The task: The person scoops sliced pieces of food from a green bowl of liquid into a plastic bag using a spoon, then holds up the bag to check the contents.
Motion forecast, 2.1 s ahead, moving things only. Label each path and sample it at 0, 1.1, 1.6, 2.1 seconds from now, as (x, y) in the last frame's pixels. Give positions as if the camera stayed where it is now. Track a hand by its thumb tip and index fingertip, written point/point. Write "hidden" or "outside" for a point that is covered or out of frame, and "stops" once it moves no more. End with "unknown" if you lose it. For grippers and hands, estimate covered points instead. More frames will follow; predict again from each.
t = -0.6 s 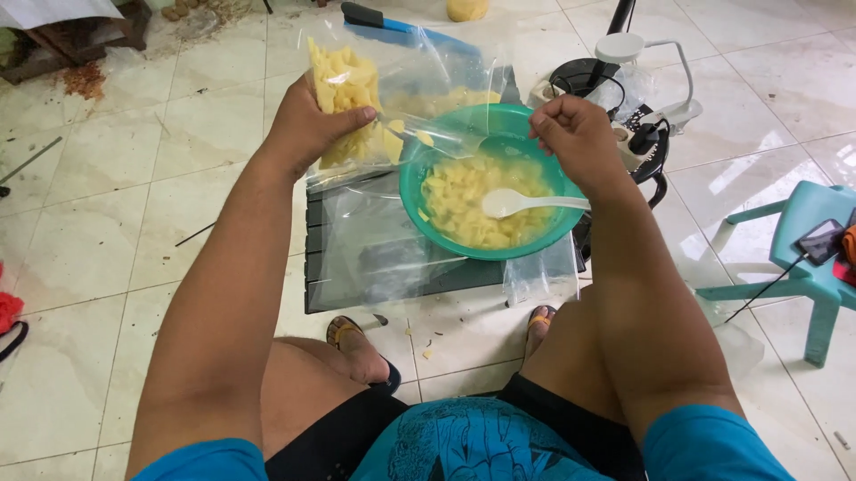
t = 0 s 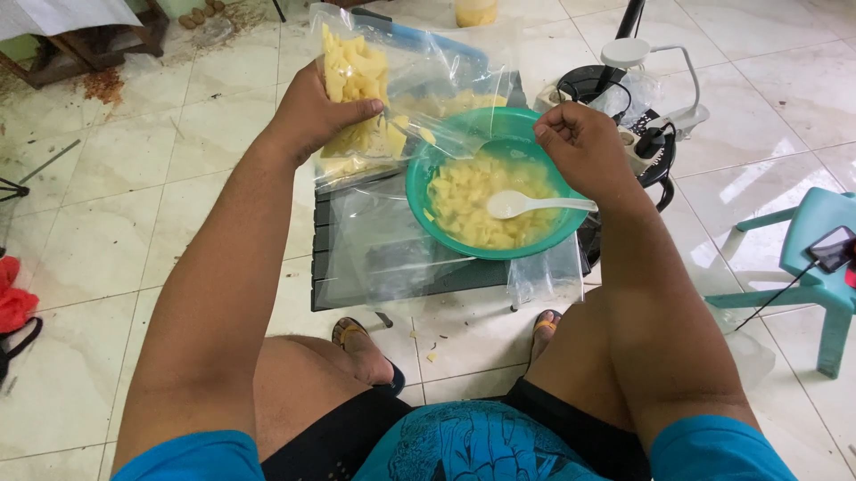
clear plastic bag of yellow food slices: (388, 86) (408, 75) (415, 81) (402, 105)
left hand: (384, 108)/(366, 73) (408, 89)/(389, 55) (417, 90)/(396, 59) (406, 112)/(383, 93)
right hand: (539, 127)/(539, 135) (431, 154)/(412, 153) (430, 144)/(423, 150) (436, 144)/(443, 152)

